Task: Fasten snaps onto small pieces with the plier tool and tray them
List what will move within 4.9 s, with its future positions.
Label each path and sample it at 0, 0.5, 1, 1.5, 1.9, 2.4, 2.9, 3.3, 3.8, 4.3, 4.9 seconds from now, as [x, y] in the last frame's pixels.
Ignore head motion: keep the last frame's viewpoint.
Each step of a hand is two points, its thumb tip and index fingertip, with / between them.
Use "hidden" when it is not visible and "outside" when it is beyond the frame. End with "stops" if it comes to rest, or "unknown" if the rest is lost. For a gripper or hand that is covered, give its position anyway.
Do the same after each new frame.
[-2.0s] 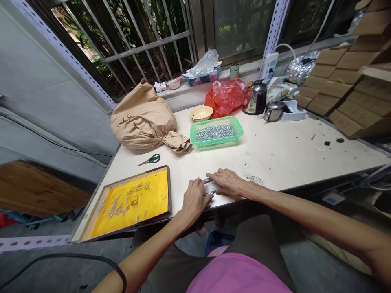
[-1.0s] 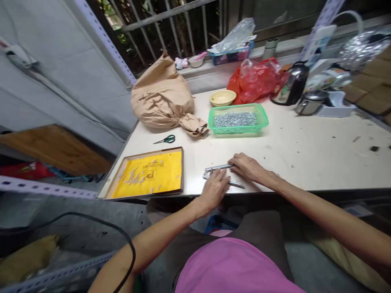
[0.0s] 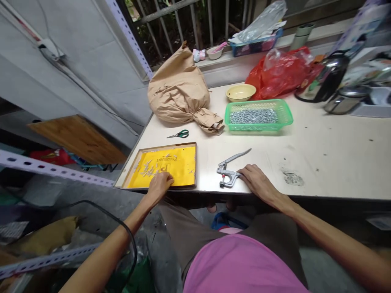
silver snap pliers: [231, 173] [246, 164] [233, 156] [230, 155] [230, 155] [230, 160] [233, 167] [234, 168] [232, 169] [238, 165] [241, 166]
small metal pin: hidden [219, 165] [217, 163] [214, 162] [214, 160] [220, 162] [222, 173] [223, 177] [222, 178] hidden hidden
left hand: [172, 180]/[173, 182] [223, 164]/[218, 163] [221, 160]/[215, 161] [218, 159]/[213, 161] [217, 159]/[213, 161] [224, 157]/[218, 162] [226, 170]/[220, 174] [226, 175]/[221, 178] [225, 177]/[221, 180] [237, 174]/[236, 162] [238, 172]/[236, 170]
right hand: [241, 175]/[238, 175] [256, 166]/[251, 165] [240, 157]/[237, 159] [236, 172]/[230, 171] [250, 128]/[244, 127] [244, 163]/[240, 165] [246, 169]/[243, 171] [244, 172]/[242, 172] [241, 175]/[238, 156] [242, 174]/[242, 164] [242, 171]/[242, 169]

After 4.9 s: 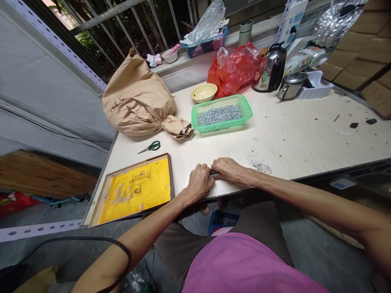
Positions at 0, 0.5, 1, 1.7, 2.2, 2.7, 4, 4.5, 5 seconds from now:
silver snap pliers: [213, 173] [206, 184] [207, 173] [203, 169] [203, 169] [207, 163] [211, 172] [214, 178] [216, 178]
small metal pin: hidden hidden hidden hidden hidden [186, 173] [204, 179] [209, 188] [210, 188]
left hand: [212, 178]/[211, 176] [187, 176]/[187, 175] [149, 184]/[151, 187] [142, 181]/[147, 178] [146, 177]/[148, 179] [187, 173]/[186, 175] [208, 178]/[201, 184] [213, 188]/[205, 195] [213, 188]/[208, 194]
right hand: [216, 176]/[217, 173] [214, 182]/[214, 181] [217, 171]/[216, 172] [210, 186]/[206, 188] [204, 156]/[201, 159] [215, 168]/[214, 167] [222, 171]/[219, 171] [216, 162]/[212, 158] [219, 157]/[218, 158]

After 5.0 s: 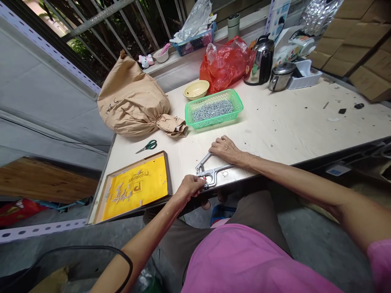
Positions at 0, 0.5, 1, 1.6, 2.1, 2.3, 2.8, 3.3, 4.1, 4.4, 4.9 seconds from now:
silver snap pliers: [210, 172] [212, 172] [215, 168] [214, 168] [203, 175] [201, 176] [197, 183] [196, 188] [203, 172] stops
left hand: [207, 181]/[202, 187] [207, 181]/[204, 186] [216, 175]/[215, 159] [215, 171]/[213, 169] [229, 186]/[228, 175] [231, 188]/[228, 177] [152, 204]/[157, 199] [128, 194]/[130, 196] [197, 180]/[194, 186] [199, 179]/[196, 184] [200, 181]/[195, 186]
right hand: [212, 151]/[211, 153] [219, 174]/[212, 156] [219, 176]/[213, 157] [216, 171]/[218, 167] [213, 156]/[215, 155] [205, 166]/[205, 166] [183, 182]/[183, 184] [190, 149]/[187, 143] [214, 171]/[216, 173] stops

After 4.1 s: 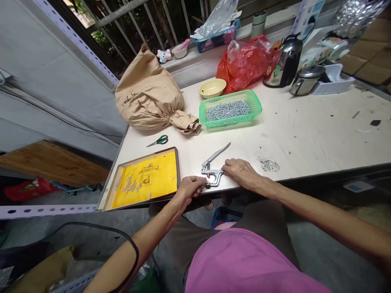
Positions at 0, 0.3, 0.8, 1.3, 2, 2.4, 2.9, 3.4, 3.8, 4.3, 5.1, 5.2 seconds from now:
silver snap pliers: [215, 172] [216, 171] [215, 172] [215, 174] [217, 171] [221, 168] [220, 166] [210, 174] [208, 176] stops
left hand: [208, 178]/[204, 184] [210, 178]/[207, 182] [211, 180]/[206, 185] [211, 183]/[207, 188] [219, 177]/[215, 165] [221, 173]/[220, 167] [221, 172]/[221, 164] [236, 186]/[231, 172] [238, 194]/[233, 178] [197, 193]/[200, 188] [148, 171]/[148, 172] [150, 170]/[150, 170]
right hand: [226, 172]/[227, 173] [226, 172]/[227, 173] [225, 171]/[227, 173] [227, 178]/[218, 154] [227, 175]/[223, 162] [227, 171]/[226, 166] [225, 171]/[222, 162] [217, 153]/[215, 153] [202, 184]/[204, 185] [200, 189]/[202, 190] [215, 163]/[215, 161] [217, 171]/[218, 169]

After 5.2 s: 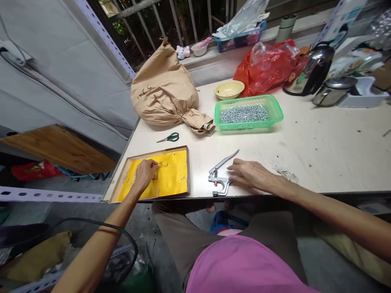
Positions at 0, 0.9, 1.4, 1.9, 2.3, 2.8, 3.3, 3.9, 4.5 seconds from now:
silver snap pliers: [222, 180] [224, 178] [223, 178] [224, 178] [224, 178] [224, 178] [231, 174] [235, 175] [232, 173]
left hand: [159, 166]/[159, 166] [223, 183]/[215, 189] [223, 186]/[214, 191] [224, 188]/[214, 191] [223, 187]/[215, 191] [219, 186]/[212, 193] [230, 182]/[232, 168] [234, 181]/[233, 173] [238, 186]/[240, 174]
right hand: [231, 175]/[231, 173] [236, 181]/[236, 179] [237, 184]/[236, 180] [235, 180]/[235, 180] [234, 184]/[227, 159] [235, 183]/[232, 166] [237, 181]/[229, 160] [241, 180]/[241, 176] [241, 175]/[240, 169]

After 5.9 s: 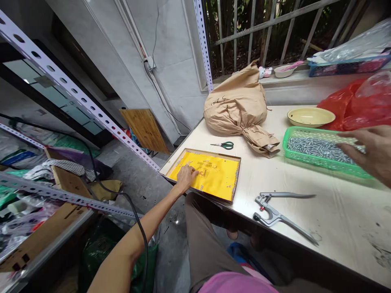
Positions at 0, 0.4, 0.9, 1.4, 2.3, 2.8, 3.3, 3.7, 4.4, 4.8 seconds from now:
silver snap pliers: [275, 214] [275, 214] [276, 207] [271, 201] [271, 201] [272, 204] [274, 201] [273, 200] stops
small metal pin: hidden hidden hidden [230, 177] [209, 177] [259, 201] [266, 203] [266, 202] [265, 208] [263, 209]
left hand: [197, 170]/[195, 172] [196, 172]/[196, 174] [201, 166]/[201, 167] [232, 176]/[229, 175] [211, 175]/[209, 176] [260, 201]/[259, 204] [272, 203]/[264, 206] [274, 204]/[262, 205] [271, 210]/[263, 210] [266, 209]/[263, 211]
right hand: [339, 149]/[329, 145] [304, 207]/[299, 202] [300, 220]/[291, 218] [231, 178]/[228, 186] [226, 178]/[225, 175] [294, 221]/[292, 220] [298, 212]/[295, 213] [298, 212]/[295, 213] [298, 214]/[295, 214] [288, 211]/[284, 180]

